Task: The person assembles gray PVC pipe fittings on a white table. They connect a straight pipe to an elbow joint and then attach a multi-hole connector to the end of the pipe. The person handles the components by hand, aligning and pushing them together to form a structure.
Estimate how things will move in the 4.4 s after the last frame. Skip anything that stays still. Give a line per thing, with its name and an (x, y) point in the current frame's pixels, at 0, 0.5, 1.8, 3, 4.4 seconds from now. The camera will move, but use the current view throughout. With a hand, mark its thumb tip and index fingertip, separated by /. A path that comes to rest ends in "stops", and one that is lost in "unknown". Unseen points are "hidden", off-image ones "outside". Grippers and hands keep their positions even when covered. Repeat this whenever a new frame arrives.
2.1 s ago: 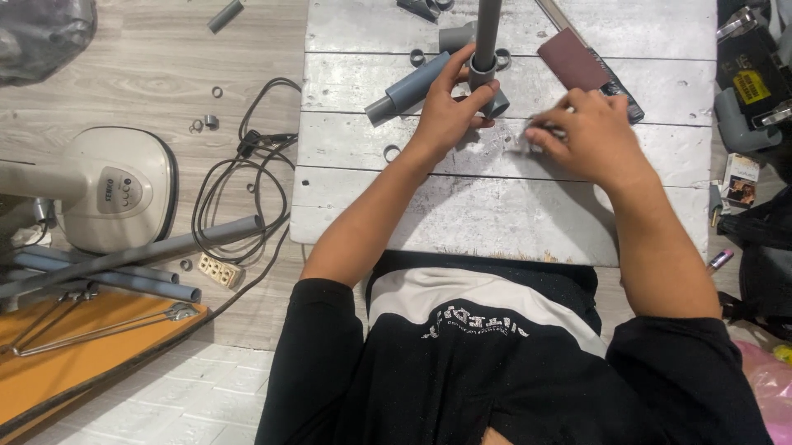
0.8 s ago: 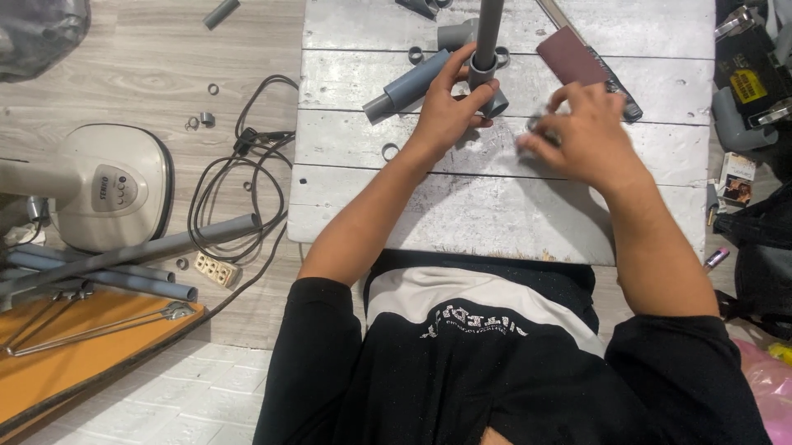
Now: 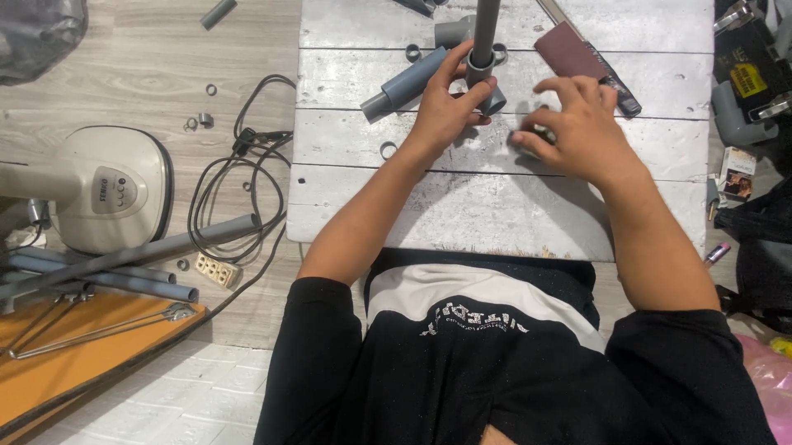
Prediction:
gray multi-hole ring connector: (527, 133) (535, 114) (515, 137) (512, 134) (505, 143)
right hand: (517, 138)/(526, 123) (531, 116)/(545, 110) (504, 154)/(510, 129) (498, 166)/(497, 142) (500, 158)/(498, 135)

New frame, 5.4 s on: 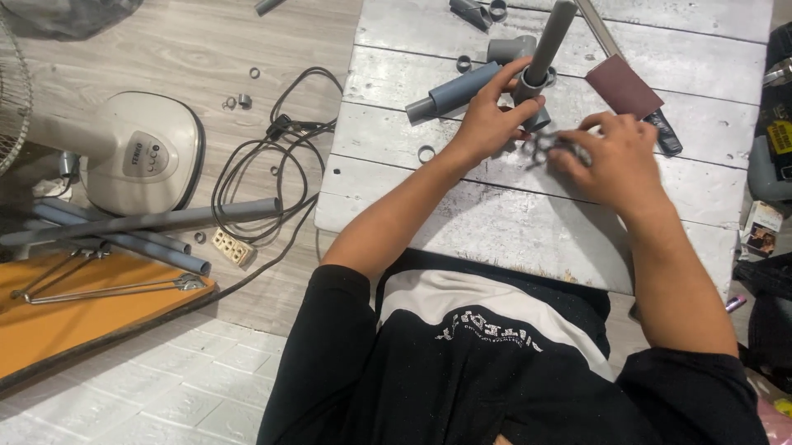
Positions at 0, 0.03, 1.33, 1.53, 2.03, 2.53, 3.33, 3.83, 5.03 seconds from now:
gray multi-hole ring connector: (542, 147) (548, 140) (558, 153) (575, 138) (565, 121) (575, 119) (567, 154) (560, 135) (569, 152)
right hand: (552, 156)/(561, 135) (557, 152)/(569, 133) (544, 179)/(552, 157) (561, 152)/(581, 130) (554, 156)/(572, 137) (556, 156)/(570, 136) (551, 164)/(562, 156) (557, 160)/(569, 143) (547, 171)/(558, 158)

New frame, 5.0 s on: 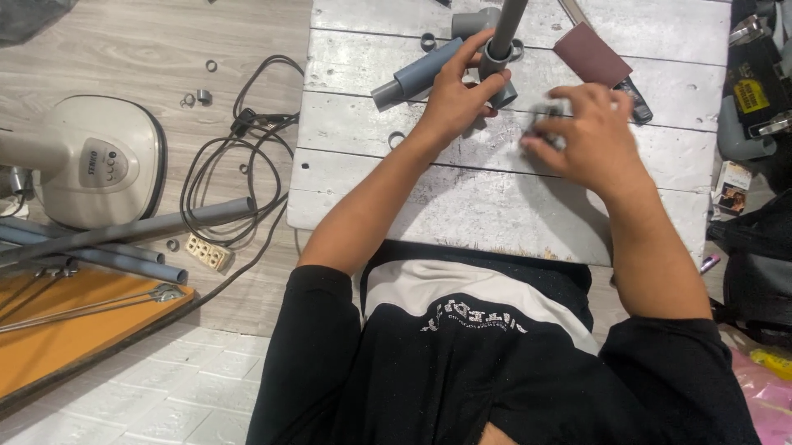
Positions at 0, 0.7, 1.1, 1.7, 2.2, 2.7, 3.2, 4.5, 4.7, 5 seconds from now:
gray multi-hole ring connector: (544, 126) (530, 124) (535, 131) (529, 131) (530, 141) (520, 146) (540, 110) (517, 113) (516, 109) (520, 106)
left hand: (507, 73)/(498, 29) (509, 77)/(506, 34) (509, 79)/(507, 38) (511, 82)/(510, 39) (511, 82)/(511, 41) (511, 82)/(510, 41) (511, 83)/(510, 42) (508, 74)/(501, 29) stops
right hand: (523, 147)/(534, 133) (528, 139)/(539, 123) (517, 149)/(534, 136) (523, 140)/(537, 124) (520, 139)/(533, 127) (519, 149)/(530, 137) (532, 135)/(548, 117) (520, 147)/(522, 112) (525, 145)/(531, 119) (526, 146)/(531, 123)

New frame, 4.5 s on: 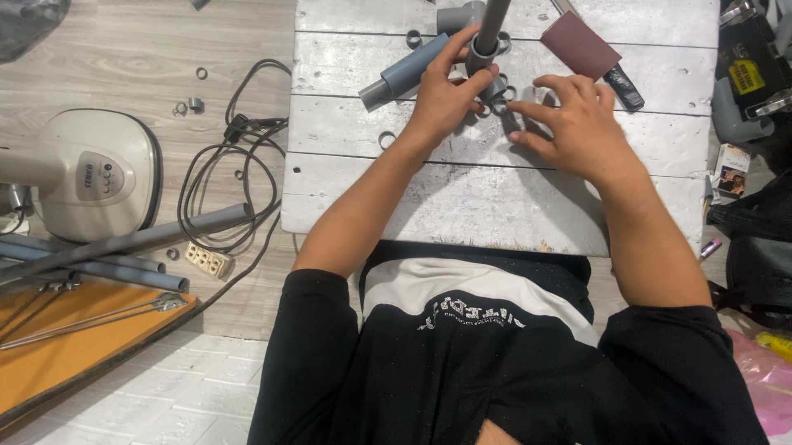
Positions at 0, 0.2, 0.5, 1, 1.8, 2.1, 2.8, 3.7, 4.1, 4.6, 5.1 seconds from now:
gray multi-hole ring connector: (506, 106) (504, 102) (509, 99) (502, 137) (541, 84) (523, 116) (528, 107) (527, 118) (544, 114) (529, 122) (514, 130)
right hand: (510, 140)/(511, 105) (515, 138)/(520, 112) (516, 139)/(521, 116) (505, 152)/(506, 123) (521, 132)/(530, 109) (523, 130)/(531, 107) (524, 124)/(535, 103) (511, 138)/(522, 120) (524, 119)/(539, 103) (514, 141)/(524, 125) (519, 137)/(525, 118)

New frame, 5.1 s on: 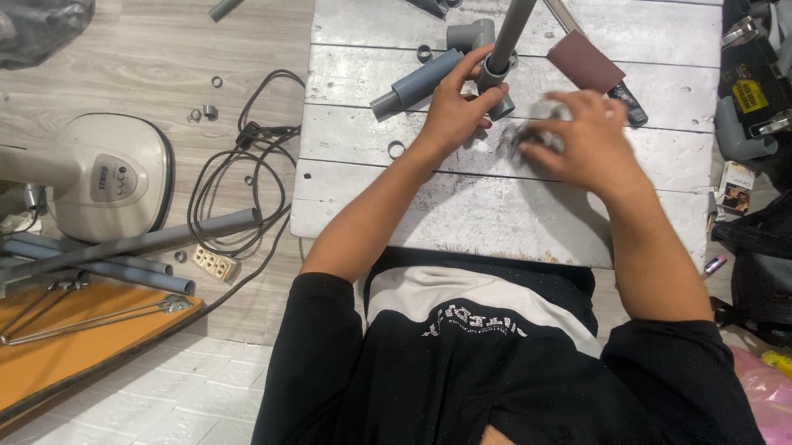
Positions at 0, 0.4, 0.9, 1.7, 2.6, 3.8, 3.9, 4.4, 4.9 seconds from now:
gray PVC pipe with elbow joint: (496, 64) (496, 64) (498, 64) (499, 65) (499, 69) (499, 69) (499, 68) (500, 69) (511, 78)
gray multi-hole ring connector: (520, 142) (537, 98) (528, 140) (547, 124) (549, 117) (538, 105) (534, 126) (519, 133) (609, 55)
left hand: (503, 86)/(500, 46) (503, 87)/(500, 46) (504, 88)/(502, 48) (504, 89)/(502, 49) (504, 90)/(502, 50) (504, 91)/(503, 51) (505, 91)/(504, 52) (505, 92)/(505, 54) (506, 102)/(516, 60)
right hand: (525, 149)/(531, 131) (530, 141)/(543, 119) (526, 146)/(539, 130) (524, 149)/(536, 135) (530, 144)/(538, 123) (528, 149)/(538, 125) (520, 154)/(529, 132) (524, 160)/(530, 149) (604, 90)/(605, 87)

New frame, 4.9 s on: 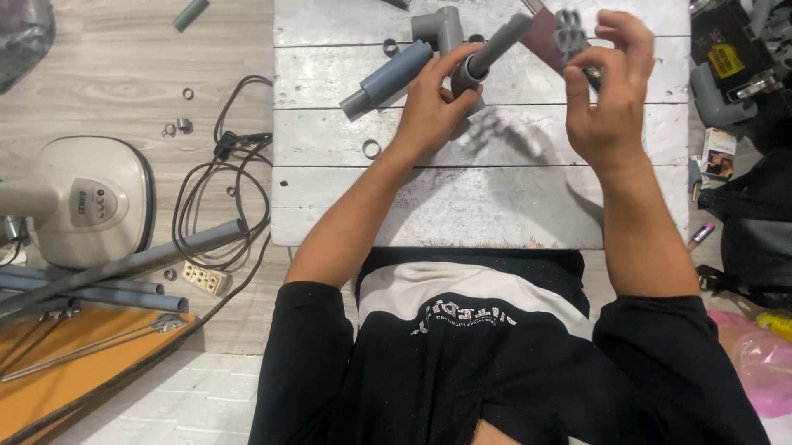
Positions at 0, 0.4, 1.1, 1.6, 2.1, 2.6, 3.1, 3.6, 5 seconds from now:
gray PVC pipe with elbow joint: (478, 66) (488, 72) (488, 71) (484, 71) (464, 57) (488, 69) (507, 83) (482, 93) (478, 92)
gray multi-hole ring connector: (568, 35) (575, 46) (564, 51) (559, 53) (537, 58) (515, 100) stops
left hand: (476, 91)/(481, 46) (478, 97)/(490, 55) (481, 97)/(492, 56) (482, 95)/(489, 53) (476, 77)/(464, 35) (483, 97)/(488, 49) (482, 98)/(491, 49) (466, 61)/(452, 25) (465, 60)/(453, 31)
right hand: (571, 70)/(572, 66) (573, 83)/(572, 83) (566, 82)/(563, 82) (560, 83)/(556, 91) (548, 84)/(549, 89) (507, 123)/(521, 84) (525, 112)/(535, 85) (498, 133)/(499, 114) (485, 138)/(500, 85)

